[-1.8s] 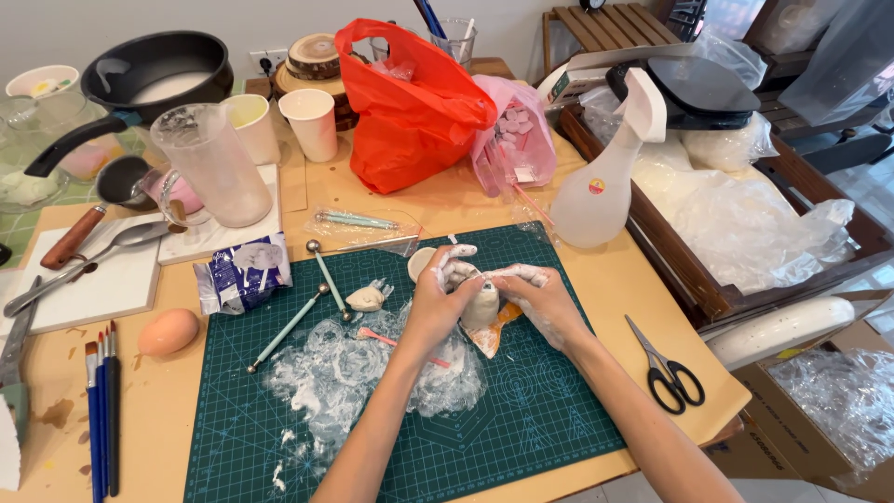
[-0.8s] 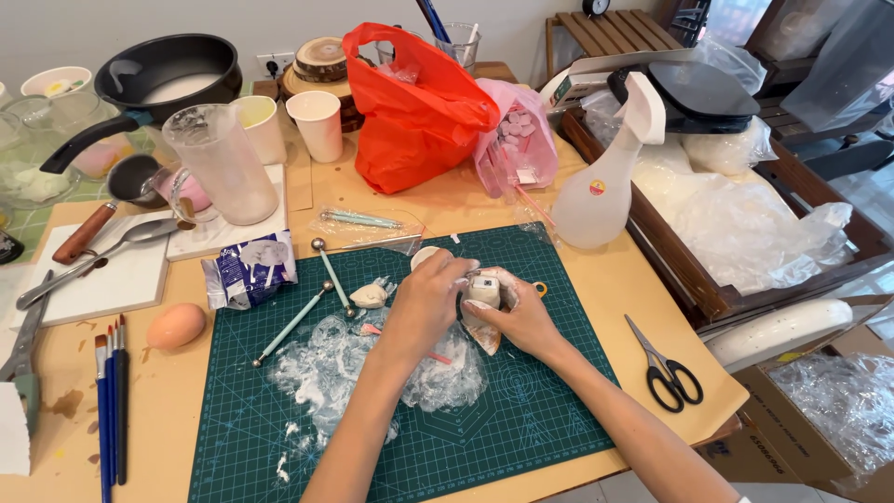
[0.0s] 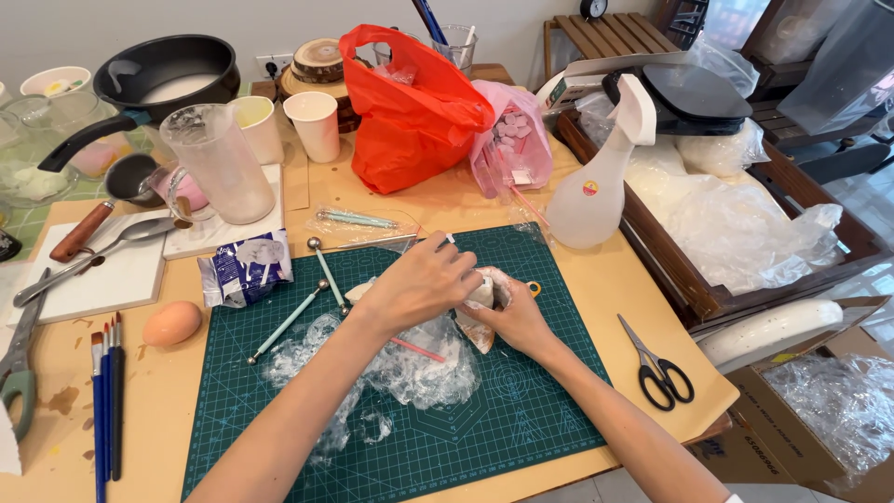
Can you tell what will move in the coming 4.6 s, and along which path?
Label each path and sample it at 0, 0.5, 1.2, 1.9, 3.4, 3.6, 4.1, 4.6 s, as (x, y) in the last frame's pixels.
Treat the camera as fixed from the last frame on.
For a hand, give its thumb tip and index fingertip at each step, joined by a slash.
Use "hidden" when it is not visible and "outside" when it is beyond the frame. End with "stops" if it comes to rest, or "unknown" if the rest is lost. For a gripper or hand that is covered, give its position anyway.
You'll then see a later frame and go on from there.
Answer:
small white plastic cube: (483, 282) (481, 284) (480, 282) (479, 282) (473, 297) stops
left hand: (457, 286)/(458, 277) (454, 285)/(454, 280) (452, 287)/(453, 279) (461, 279)/(467, 270) (456, 316)/(458, 286) (451, 307)/(455, 283) (461, 303)/(455, 291) (454, 299)/(450, 291)
right hand: (463, 308)/(463, 282) (463, 309)/(462, 281) (460, 309)/(460, 281) (462, 307)/(463, 283) (480, 318)/(473, 284) stops

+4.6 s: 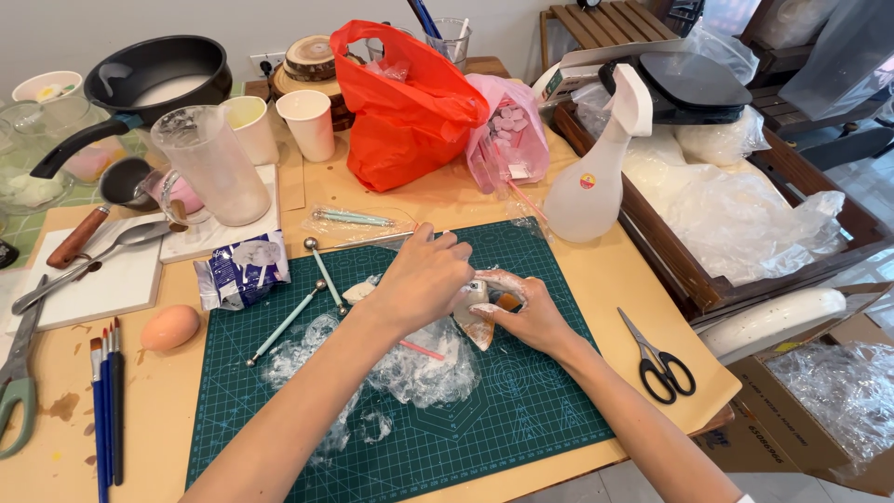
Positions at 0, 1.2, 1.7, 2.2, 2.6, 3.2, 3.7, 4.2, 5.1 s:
left hand: (453, 297)/(450, 289) (459, 302)/(455, 282) (462, 299)/(464, 284) (467, 305)/(470, 291) (470, 305)/(466, 284) (452, 289)/(453, 266) (441, 284)/(438, 283) (450, 287)/(437, 285) (457, 285)/(455, 278)

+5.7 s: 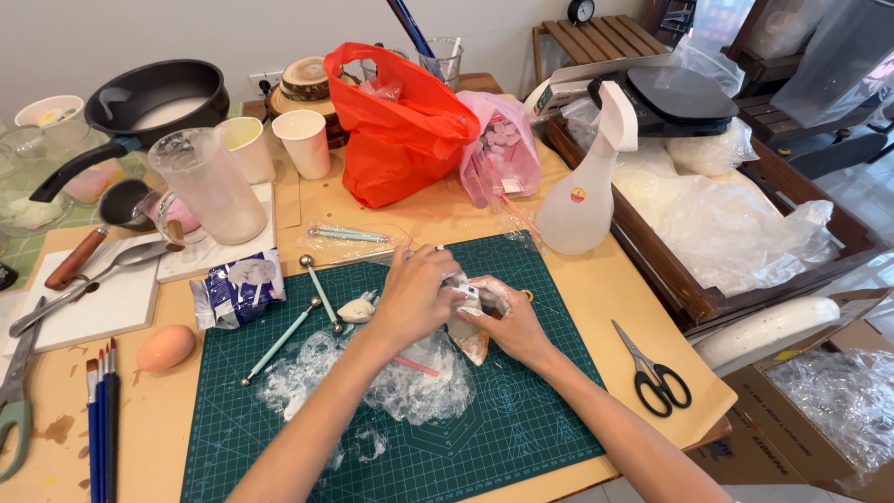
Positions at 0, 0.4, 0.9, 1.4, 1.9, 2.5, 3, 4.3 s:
small white plastic cube: (468, 293) (461, 280) (479, 276) (487, 275) (487, 270) (488, 279) (495, 269) (440, 247)
left hand: (458, 297)/(458, 287) (449, 283)/(451, 275) (466, 282)/(465, 275) (481, 289)/(470, 278) (481, 284)/(468, 277) (489, 289)/(483, 277) (490, 282)/(487, 263) (442, 249)/(437, 231)
right hand: (461, 315)/(461, 290) (458, 319)/(460, 291) (493, 286)/(480, 283) (492, 292)/(488, 276) (496, 287)/(489, 260) (505, 279)/(493, 273) (516, 273)/(504, 270) (477, 320)/(471, 292)

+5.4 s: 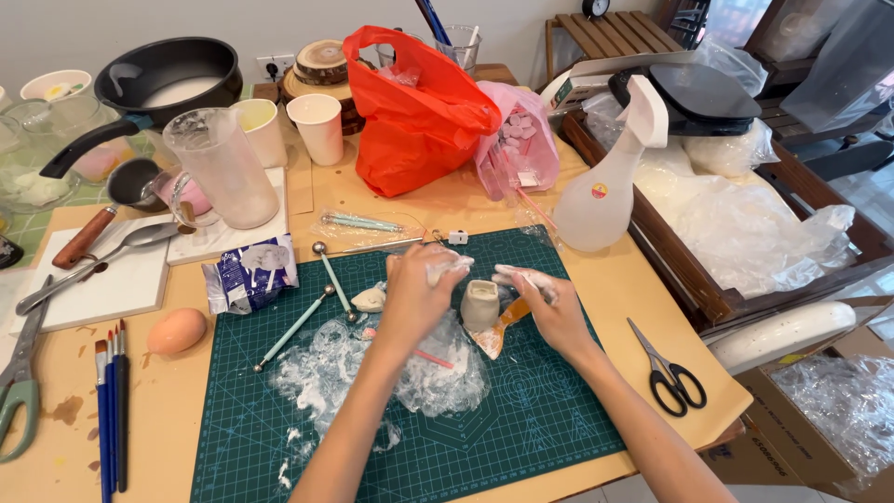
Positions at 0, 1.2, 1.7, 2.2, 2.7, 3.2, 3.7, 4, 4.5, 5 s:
left hand: (462, 268)/(470, 265) (479, 305)/(478, 293) (480, 313)/(478, 293) (491, 306)/(491, 294) (486, 304)/(487, 285) (475, 305)/(483, 291) (471, 280)/(455, 286) (474, 285)/(466, 278) (473, 278)/(465, 272) (471, 322)/(466, 278)
right hand: (513, 283)/(502, 268) (482, 326)/(485, 285) (479, 326)/(476, 278) (486, 321)/(490, 281) (486, 324)/(489, 270) (475, 326)/(479, 277) (464, 323)/(480, 282) (464, 326)/(481, 282) (475, 321)/(479, 286) (482, 346)/(482, 283)

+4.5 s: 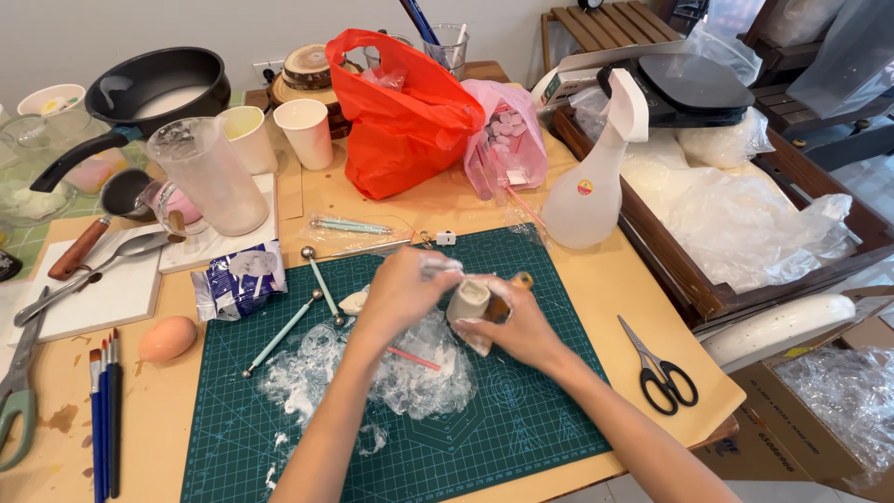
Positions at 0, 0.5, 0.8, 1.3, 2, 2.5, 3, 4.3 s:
grey clay sculpture: (468, 305) (455, 309) (446, 307) (444, 313) stops
left hand: (456, 283)/(449, 277) (454, 328)/(450, 283) (448, 318)/(437, 288) (451, 326)/(436, 288) (431, 299)/(434, 286) (438, 296)/(437, 295) (434, 290)/(430, 290) (431, 318)/(434, 307)
right hand: (459, 327)/(463, 290) (466, 351)/(465, 288) (486, 335)/(475, 308) (473, 310)/(462, 289) (461, 288)/(457, 284) (452, 295)/(451, 289) (471, 273)/(466, 272) (480, 309)/(462, 296)

